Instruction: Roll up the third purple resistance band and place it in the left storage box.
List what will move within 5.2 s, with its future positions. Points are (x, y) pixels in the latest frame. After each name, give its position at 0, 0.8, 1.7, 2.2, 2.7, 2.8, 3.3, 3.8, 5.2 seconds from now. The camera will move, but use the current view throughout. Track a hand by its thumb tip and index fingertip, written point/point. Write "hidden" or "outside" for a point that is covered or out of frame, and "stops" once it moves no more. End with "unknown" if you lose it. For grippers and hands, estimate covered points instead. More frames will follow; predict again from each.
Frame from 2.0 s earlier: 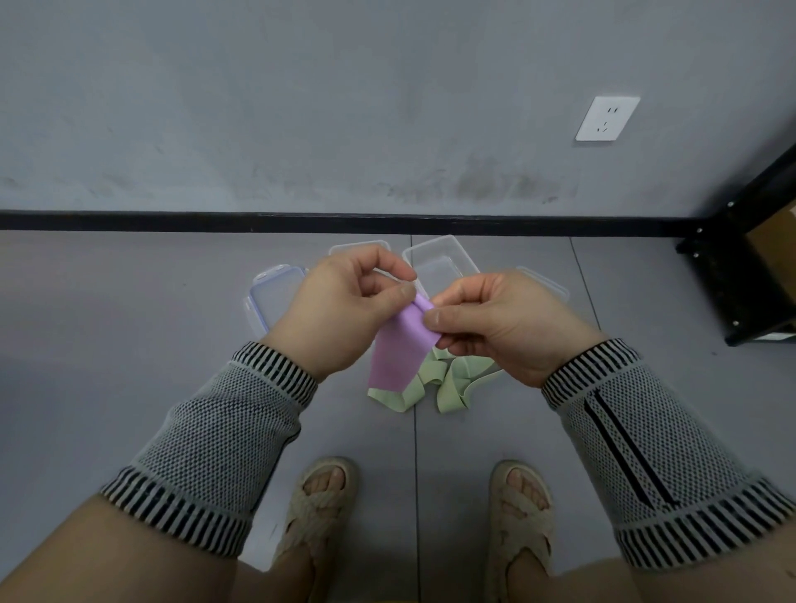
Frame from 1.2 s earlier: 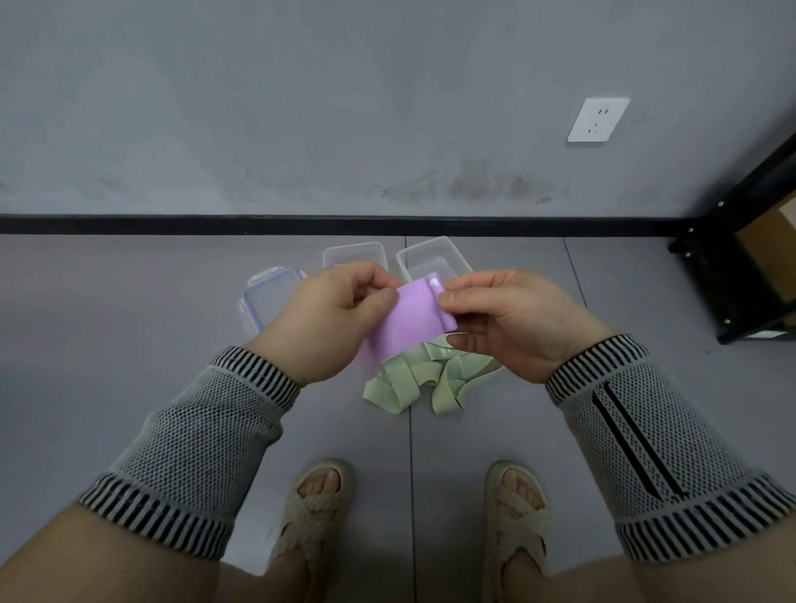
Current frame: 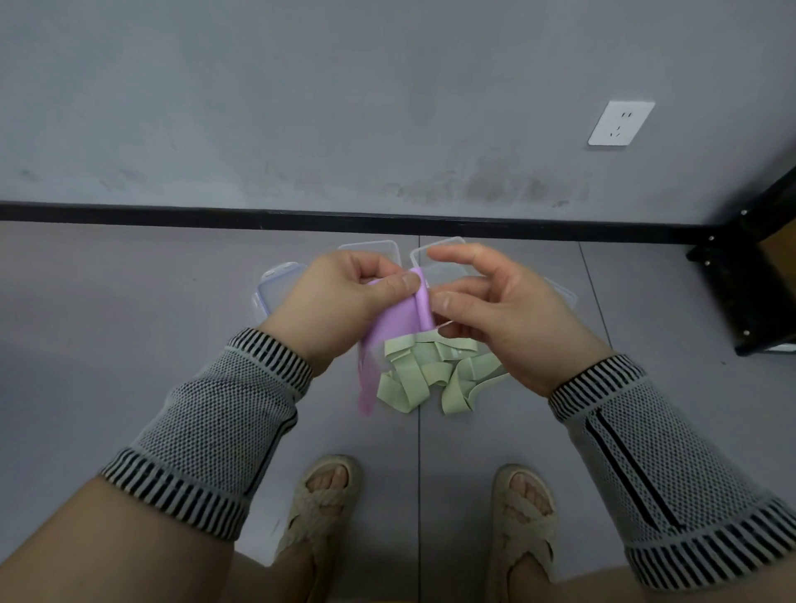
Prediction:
purple resistance band: (400, 317) (412, 316) (406, 313) (405, 313) (392, 304) (394, 306) (396, 299) (390, 311) (388, 317)
left hand: (418, 276)/(410, 295) (404, 285)/(393, 314) (440, 283)/(410, 292) (425, 272)/(407, 263) (406, 270)/(404, 266) (409, 270)/(406, 266) (404, 262)/(399, 260) (403, 266)/(402, 266) (406, 272)/(399, 265)
right hand: (427, 302)/(423, 256) (424, 347)/(416, 274) (420, 329)/(410, 266) (410, 325)/(410, 257) (417, 303)/(410, 266) (415, 305)/(413, 267) (419, 297)/(405, 257) (410, 305)/(402, 263) (418, 294)/(407, 269)

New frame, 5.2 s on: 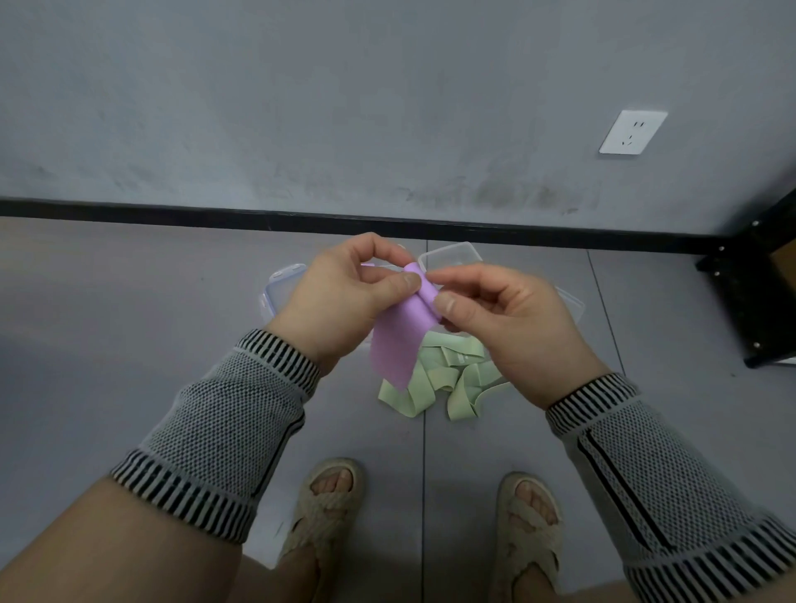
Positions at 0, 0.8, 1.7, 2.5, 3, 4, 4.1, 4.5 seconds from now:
purple resistance band: (404, 323) (408, 318) (424, 332) (422, 316) (408, 307) (447, 276) (449, 275) (452, 267)
left hand: (423, 279)/(416, 271) (420, 281)/(417, 275) (431, 313)/(419, 295) (437, 279)/(416, 271) (423, 266)/(422, 264) (392, 279)/(391, 266) (394, 275)/(392, 259) (390, 264)/(387, 261)
right hand: (435, 301)/(425, 276) (434, 324)/(419, 277) (440, 355)/(432, 289) (427, 338)/(417, 257) (438, 305)/(436, 278) (512, 273)/(502, 264) (513, 272)/(505, 264) (511, 264)/(509, 255)

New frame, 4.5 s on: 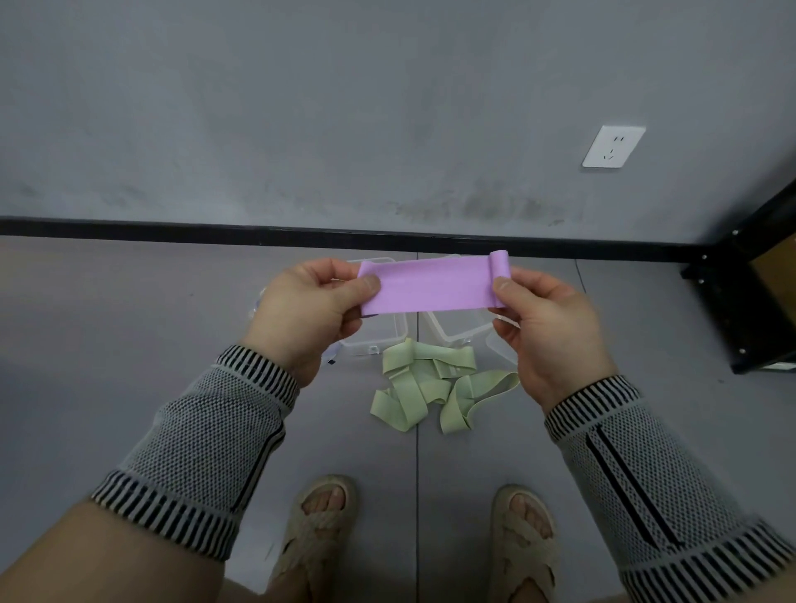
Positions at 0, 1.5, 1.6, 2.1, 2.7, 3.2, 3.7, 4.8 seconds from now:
purple resistance band: (437, 283) (422, 315) (420, 318) (419, 320) (399, 313) (399, 324) (410, 342) (405, 339)
left hand: (375, 282)/(372, 279) (403, 299)/(418, 278) (403, 297)/(416, 278) (405, 295)/(428, 267) (400, 278)/(398, 277) (407, 291)/(403, 288) (408, 313)/(404, 303) (411, 305)/(412, 302)
right hand: (494, 280)/(493, 271) (438, 311)/(430, 298) (438, 311)/(430, 298) (431, 315)/(430, 302) (429, 322)/(424, 280) (416, 343)/(409, 295) (421, 374)/(413, 300) (428, 330)/(413, 285)

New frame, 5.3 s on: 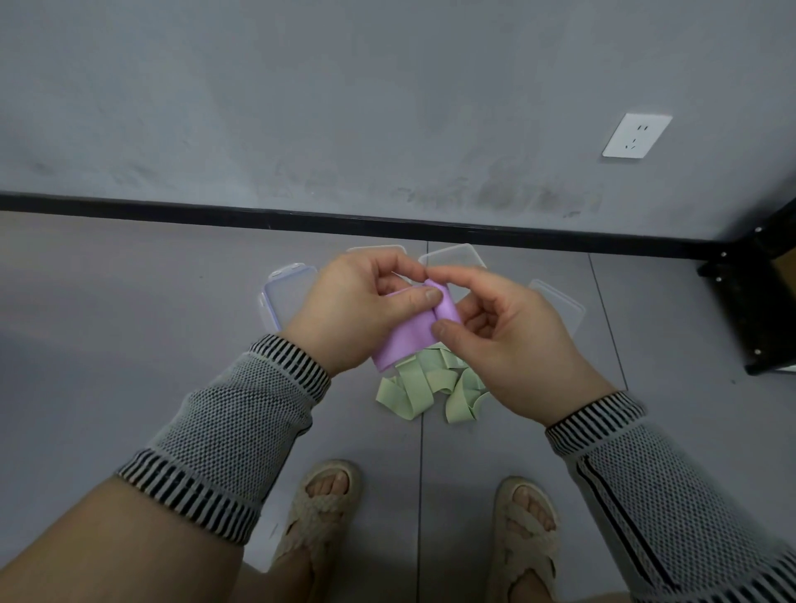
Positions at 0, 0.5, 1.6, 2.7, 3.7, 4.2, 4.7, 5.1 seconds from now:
purple resistance band: (417, 327) (410, 315) (415, 314) (413, 312) (436, 288) (434, 280) (432, 285) (419, 272)
left hand: (437, 292)/(435, 283) (418, 277)/(418, 276) (431, 270)/(426, 273) (425, 288)/(434, 268) (438, 278)/(421, 231) (434, 267)/(441, 259) (437, 273)/(440, 257) (435, 270)/(424, 240)
right hand: (432, 325)/(419, 267) (442, 314)/(437, 281) (438, 310)/(428, 270) (422, 323)/(434, 244) (428, 318)/(444, 255) (430, 306)/(443, 248) (420, 308)/(436, 253) (417, 303)/(431, 233)

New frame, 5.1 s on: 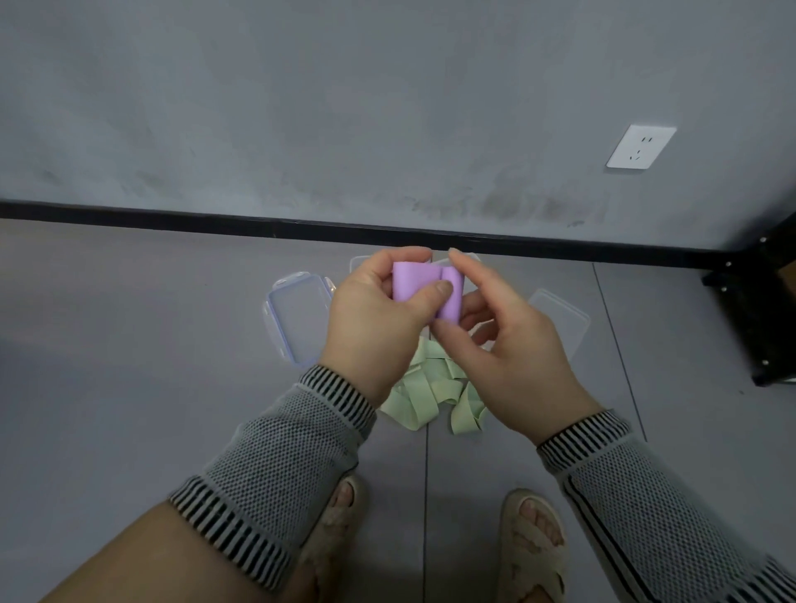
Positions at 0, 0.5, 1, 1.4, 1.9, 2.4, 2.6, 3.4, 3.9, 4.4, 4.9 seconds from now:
purple resistance band: (432, 287) (445, 307) (448, 309) (446, 300) (450, 306) (445, 293) (452, 296) (449, 301) (465, 296) (481, 290) (461, 295)
left hand: (447, 285)/(436, 255) (436, 290)/(445, 254) (457, 299)/(451, 263) (443, 290)/(449, 251) (441, 296)/(449, 260) (443, 286)/(455, 253) (445, 289)/(453, 260) (441, 289)/(436, 281) (453, 304)/(458, 283) (463, 294)/(468, 286) (467, 303)/(455, 307)
right hand: (429, 318)/(444, 248) (444, 320)/(444, 268) (433, 323)/(431, 276) (453, 311)/(454, 260) (437, 317)/(450, 281) (443, 308)/(444, 278) (445, 306)/(444, 276) (455, 313)/(456, 278) (479, 307)/(477, 273) (496, 288)/(485, 276) (455, 301)/(469, 266)

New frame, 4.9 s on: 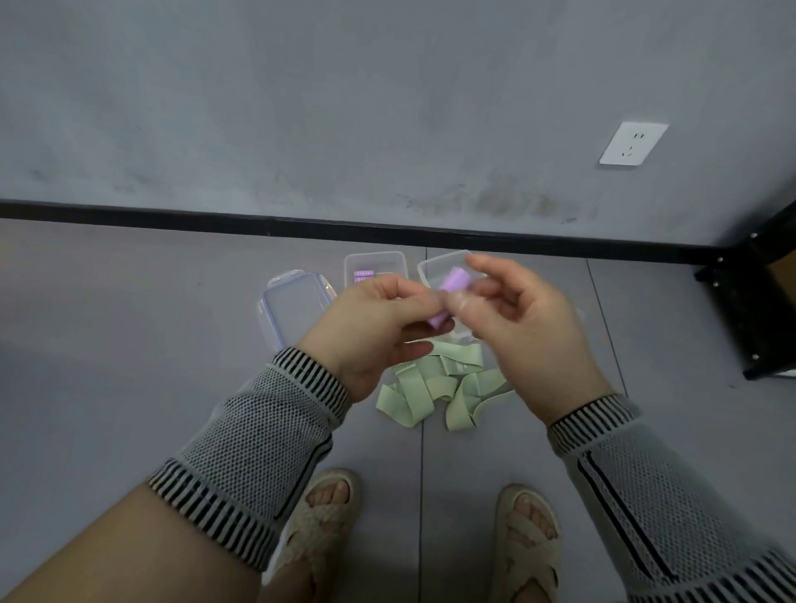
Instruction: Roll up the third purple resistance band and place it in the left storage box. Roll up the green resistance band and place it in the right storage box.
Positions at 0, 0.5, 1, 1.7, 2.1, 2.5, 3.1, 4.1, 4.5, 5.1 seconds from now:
purple resistance band: (450, 292) (454, 301) (452, 305) (430, 306) (374, 290) (370, 289) stops
left hand: (456, 300)/(445, 304) (454, 300)/(457, 307) (449, 315)/(435, 313) (414, 306)/(418, 297) (373, 290)/(370, 279) (347, 298)/(342, 276) (351, 299)/(346, 282) (352, 298)/(347, 282) (354, 298)/(347, 280) (384, 368)/(392, 355)
right hand: (444, 298)/(459, 263) (427, 323)/(451, 313) (454, 306)/(451, 285) (433, 317)/(437, 305) (380, 294)/(383, 288) (375, 289)/(377, 287) (373, 287)/(374, 285) (371, 290)/(375, 282) (373, 289)/(380, 273) (459, 346)/(455, 340)

